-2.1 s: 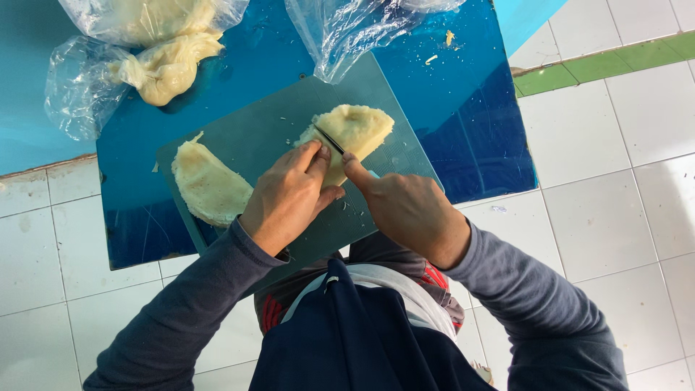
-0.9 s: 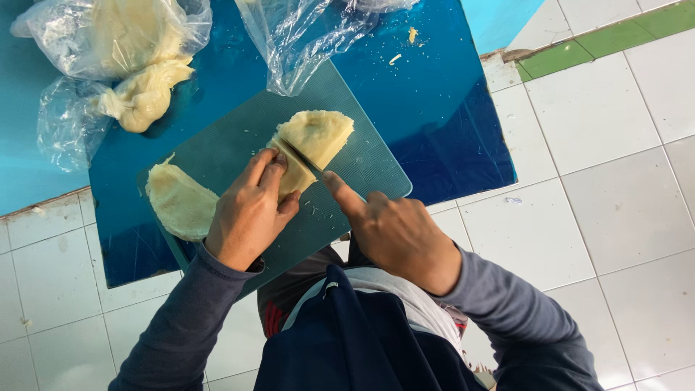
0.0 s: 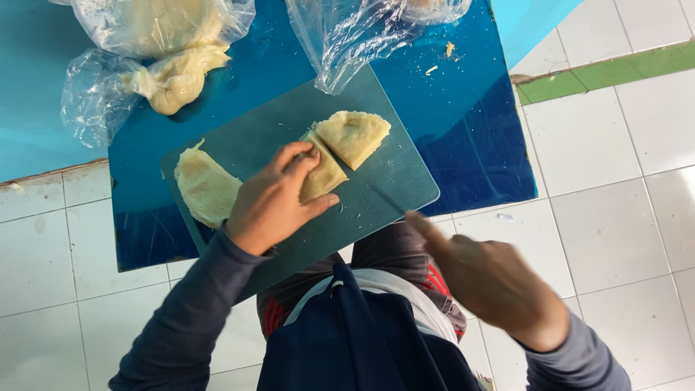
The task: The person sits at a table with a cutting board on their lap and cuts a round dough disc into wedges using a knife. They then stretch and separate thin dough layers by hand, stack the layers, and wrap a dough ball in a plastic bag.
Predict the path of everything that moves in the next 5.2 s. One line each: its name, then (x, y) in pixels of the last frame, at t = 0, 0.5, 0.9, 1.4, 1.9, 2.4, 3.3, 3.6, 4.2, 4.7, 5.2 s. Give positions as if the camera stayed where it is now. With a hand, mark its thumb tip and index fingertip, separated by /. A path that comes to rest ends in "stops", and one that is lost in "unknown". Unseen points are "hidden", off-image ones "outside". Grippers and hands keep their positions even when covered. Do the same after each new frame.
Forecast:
kitchen knife with wooden handle: (395, 206) (442, 88) (439, 105) stops
layered dough wedge: (321, 172) (316, 164) (310, 172) (297, 173) (327, 185) (354, 171) (386, 46) outside outside outside outside
layered dough wedge: (354, 135) (354, 135) (354, 135) (349, 131) (334, 130) (364, 151) (389, 28) outside hidden hidden hidden
clear plastic bag of dough wedges: (347, 33) (347, 33) (347, 33) (347, 33) (347, 33) (347, 33) outside outside outside outside outside
left hand: (332, 200)/(314, 159) (326, 158)/(295, 138) (313, 177)/(288, 137) (304, 168)/(295, 144) (331, 198)/(332, 158) (355, 175)/(353, 143) (345, 29)/(330, 29) (336, 38)/(323, 41) (356, 50)/(315, 29) (361, 74)/(351, 62) (359, 71)/(347, 52)
right hand: (437, 255)/(416, 205) (450, 117)/(448, 97) (381, 133)/(387, 98) (349, 147)/(365, 112) (348, 159)/(338, 108) (359, 175)/(336, 151) (381, 42)/(386, 2) outside (306, 7)/outside outside outside

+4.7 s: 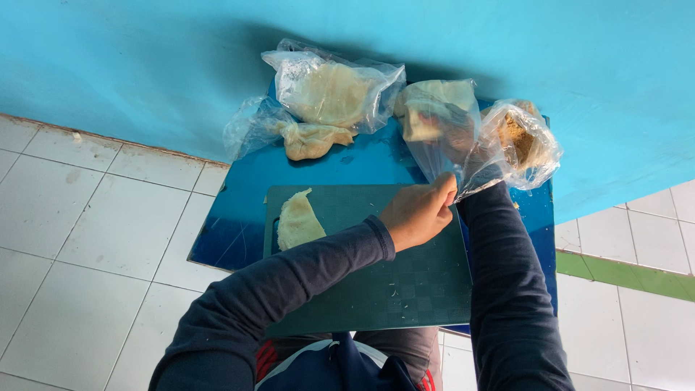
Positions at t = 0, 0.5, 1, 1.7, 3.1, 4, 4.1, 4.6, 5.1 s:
kitchen knife with wooden handle: (506, 264) (506, 264) (506, 264) (506, 264) (506, 264) (422, 307) (417, 304) (409, 299) (407, 302)
half-moon layered dough piece: (299, 222) (299, 222) (299, 222) (304, 236) (401, 261) (407, 269) (407, 269) (406, 269) (397, 278)
clear plastic bag of dough wedges: (443, 128) (441, 126) (434, 198) stops
left hand: (443, 207)/(442, 198) (443, 205)/(442, 191) (320, 189)/(318, 171) (311, 228)/(302, 193) (378, 262)/(379, 229) (372, 290)/(389, 278) (368, 287)/(396, 278) (376, 293)/(389, 285) (375, 282)/(411, 269)
right hand: (419, 108)/(420, 95) (432, 105)/(436, 82) (458, 171)/(453, 162) (317, 266)/(335, 235) (492, 285)/(517, 274) (422, 341)/(435, 330) (416, 336)/(428, 324) (408, 335)/(424, 326) (402, 338)/(420, 342)

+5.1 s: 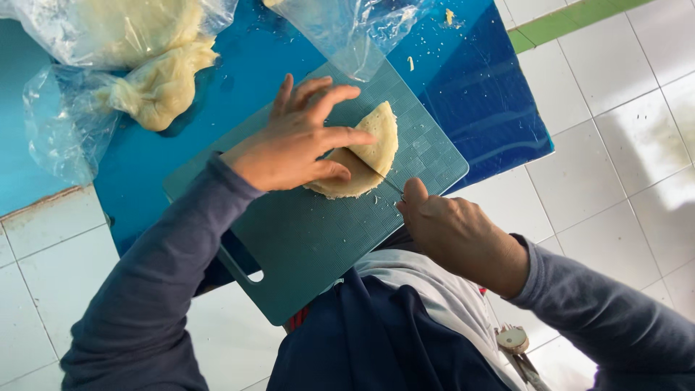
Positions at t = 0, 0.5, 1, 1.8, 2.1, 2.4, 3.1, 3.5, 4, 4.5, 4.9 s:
kitchen knife with wooden handle: (384, 179) (383, 178) (371, 173) (371, 168) (369, 169) (378, 176) (385, 170) (405, 187) (447, 206) (391, 164) (372, 155)
half-moon layered dough piece: (358, 163) (363, 166) (368, 174) (357, 162) (353, 156) (354, 156) (333, 137) (348, 143) (348, 144) (347, 152) (353, 162)
left hand: (343, 179)/(369, 141) (347, 194)/(372, 154) (353, 200)/(378, 161) (343, 192)/(368, 148) (341, 182)/(362, 138) (336, 169)/(361, 132) (310, 150)/(344, 108) (328, 161)/(354, 122) (339, 163)/(343, 114) (340, 165)/(325, 134) (344, 173)/(332, 145)
right hand: (400, 213)/(418, 204) (395, 215)/(414, 208) (383, 209)/(400, 198) (390, 216)/(401, 203) (392, 206)/(401, 193) (392, 210)/(405, 196) (403, 187)/(411, 181) (422, 209)/(431, 205) (447, 238)/(464, 223) (392, 194)/(408, 186) (390, 189)/(404, 179)

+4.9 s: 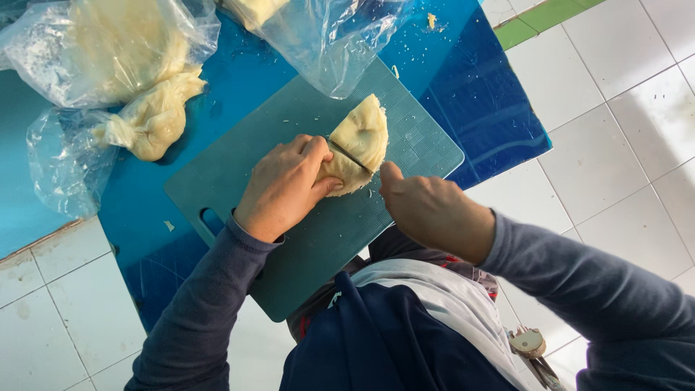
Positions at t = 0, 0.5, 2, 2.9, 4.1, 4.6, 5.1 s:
kitchen knife with wooden handle: (361, 165) (376, 176) (471, 71) stops
half-moon layered dough piece: (345, 172) (344, 171) (338, 180) (410, 170) (369, 23) outside outside
clear plastic bag of dough wedges: (315, 35) (315, 35) (315, 35) (315, 35) outside outside outside
left hand: (338, 183)/(323, 157) (336, 173)/(317, 152) (319, 204)/(300, 168) (398, 195)/(357, 115) (307, 4)/outside (321, 29)/(313, 21) (328, 37)/(321, 14)
right hand: (386, 195)/(399, 184) (394, 203)/(409, 195) (417, 147)/(433, 91) (398, 186)/(396, 143) (360, 16)/(351, 2) outside outside

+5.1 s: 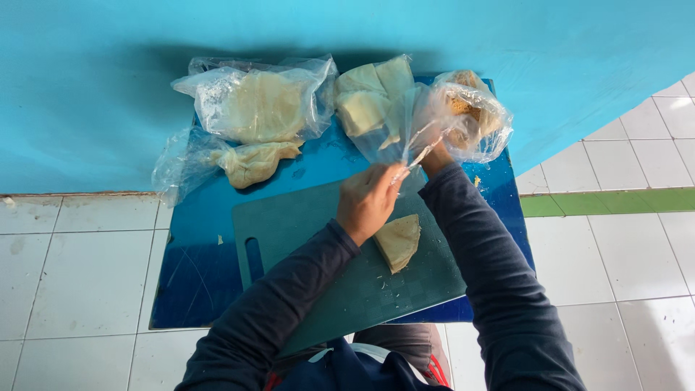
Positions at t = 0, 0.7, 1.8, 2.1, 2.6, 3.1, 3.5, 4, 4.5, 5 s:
half-moon layered dough piece: (404, 117) (398, 131) (404, 139) (404, 139) (404, 139) (404, 139) (404, 139) (404, 139) hidden hidden
layered dough wedge: (399, 241) (399, 241) (396, 242) (399, 251) (422, 157) (384, 156) (396, 138) (397, 136) (400, 132) (400, 130)
clear plastic bag of dough wedges: (382, 111) (387, 122) (388, 129) (389, 132) (383, 126) (377, 122) (381, 125) (383, 126) (384, 126) (381, 132)
left hand: (400, 177)/(403, 164) (404, 185)/(399, 181) (405, 188)/(396, 190) (404, 183)/(393, 183) (398, 178)/(406, 160) (368, 150)/(374, 136) (395, 173)/(401, 163) (410, 192)/(406, 188) (407, 190)/(397, 184) (362, 156)/(330, 143)
right hand: (399, 112)/(410, 87) (405, 126)/(406, 95) (389, 254)/(404, 219) (397, 258)/(410, 230) (426, 156)/(418, 142) (383, 156)/(389, 143) (396, 119)/(403, 91) (395, 126)/(427, 93) (388, 173)/(424, 121) (424, 125)/(430, 151)

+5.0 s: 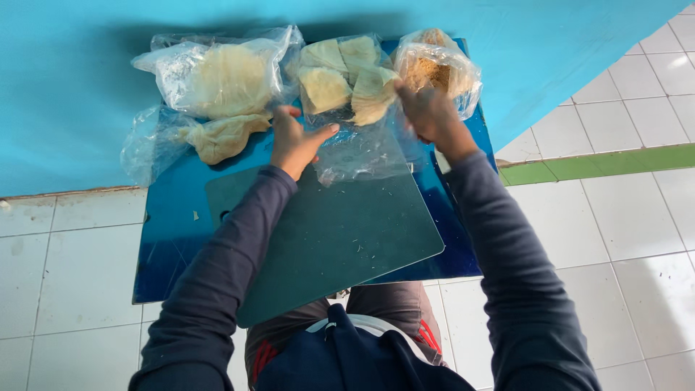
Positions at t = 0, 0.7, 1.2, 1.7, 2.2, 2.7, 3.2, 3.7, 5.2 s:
layered dough wedge: (325, 90) (320, 86) (319, 77) stops
layered dough wedge: (372, 95) (371, 91) (365, 87) (362, 81) stops
clear plastic bag of dough wedges: (350, 96) (346, 84) (342, 76) (339, 77) (337, 69) stops
clear plastic bag with round dough stack: (225, 77) (225, 77) (225, 77) (225, 77) (225, 77) (225, 77) (220, 52) (222, 76) (251, 229)
small plastic bag of dough scraps: (206, 138) (206, 138) (206, 138) (206, 138) (206, 138) (206, 138) (185, 125) (176, 140) (176, 140)
left hand: (336, 124)/(304, 114) (328, 115)/(327, 111) (319, 110)/(326, 112) (310, 122)/(323, 125) (313, 131)/(319, 120) (205, 128)/(200, 111) (220, 125)/(208, 111) (198, 61)/(223, 82) (197, 215)/(242, 194)
right hand: (396, 87)/(405, 114) (386, 115)/(382, 109) (391, 111)/(386, 104) (395, 130)/(391, 115) (359, 137)/(373, 105) (266, 84)/(227, 61) (257, 50)/(258, 49) (263, 105)/(224, 89) (374, 179)/(369, 156)

